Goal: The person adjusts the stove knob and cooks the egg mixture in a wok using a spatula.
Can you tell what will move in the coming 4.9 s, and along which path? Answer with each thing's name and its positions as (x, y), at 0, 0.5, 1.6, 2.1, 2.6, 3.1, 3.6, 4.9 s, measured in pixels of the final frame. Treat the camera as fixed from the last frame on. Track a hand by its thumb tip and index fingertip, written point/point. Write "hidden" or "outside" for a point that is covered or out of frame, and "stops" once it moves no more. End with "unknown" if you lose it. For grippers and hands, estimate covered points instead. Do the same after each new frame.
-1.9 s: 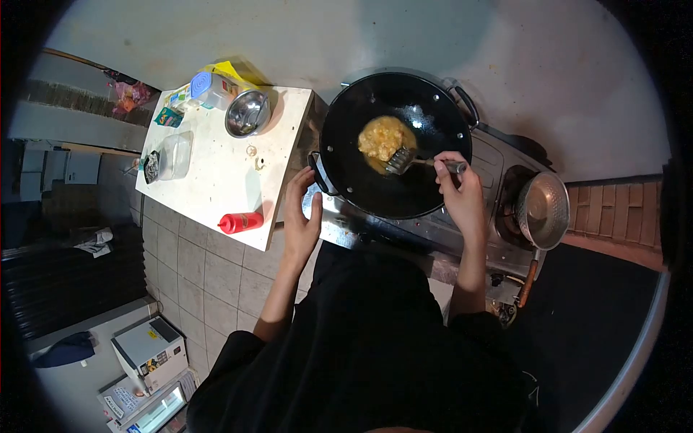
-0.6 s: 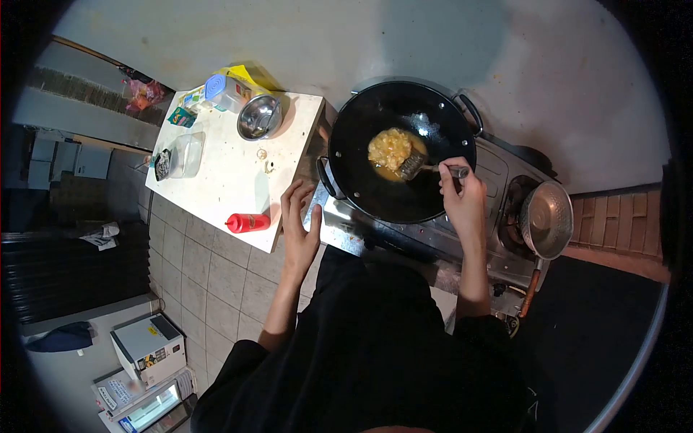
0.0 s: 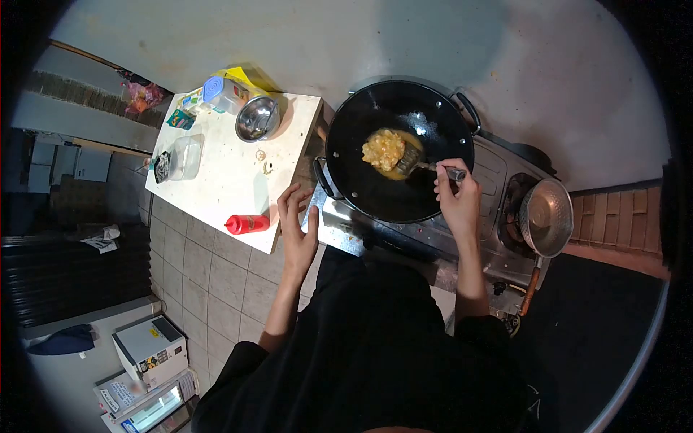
slotted metal spatula: (427, 166) (430, 161) (436, 141) (439, 137) (444, 157) (439, 145) (440, 155) (420, 163)
yellow fried egg omelette: (383, 149) (391, 147) (396, 136) (399, 134) (403, 144) (397, 145) (388, 154) (371, 144)
right hand: (441, 168)/(441, 168) (449, 138)/(451, 146) (458, 111)/(460, 124) (458, 106)/(461, 122) (455, 142)/(461, 152) (455, 144)/(455, 146) (456, 147)/(455, 152) (442, 160)/(434, 161)

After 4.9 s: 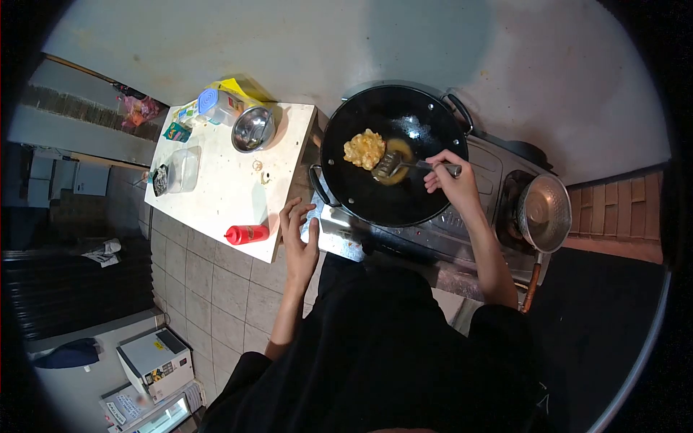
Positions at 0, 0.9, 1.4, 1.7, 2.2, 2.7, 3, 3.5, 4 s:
slotted metal spatula: (414, 166) (415, 162) (407, 164) (404, 166) (404, 164) (417, 157) (427, 171) (427, 195) (432, 202)
yellow fried egg omelette: (365, 149) (365, 145) (361, 151) (361, 148) (364, 143) (378, 134) (388, 149) (385, 171) (392, 183)
right hand: (436, 162)/(427, 164) (431, 167)/(423, 175) (430, 164)/(422, 173) (426, 167)/(418, 176) (423, 168)/(414, 174) (437, 167)/(427, 172) (448, 185)/(439, 190) (444, 216)/(439, 222) (454, 238)/(449, 241)

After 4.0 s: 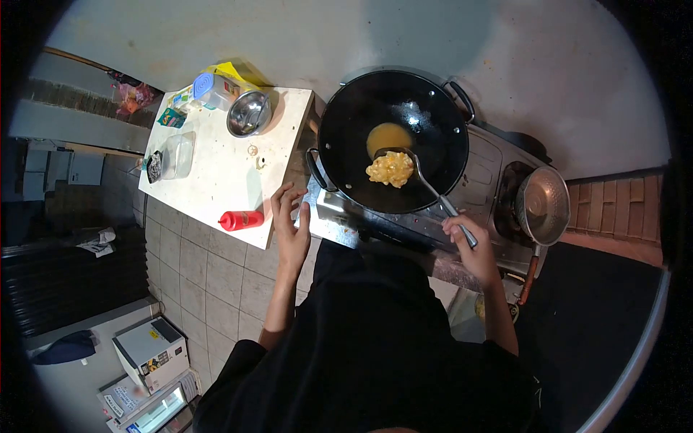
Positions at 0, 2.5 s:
slotted metal spatula: (432, 189) (412, 160)
left hand: (306, 203)/(305, 192) (298, 399)/(306, 398)
right hand: (454, 227)/(448, 230) (435, 171)/(427, 175)

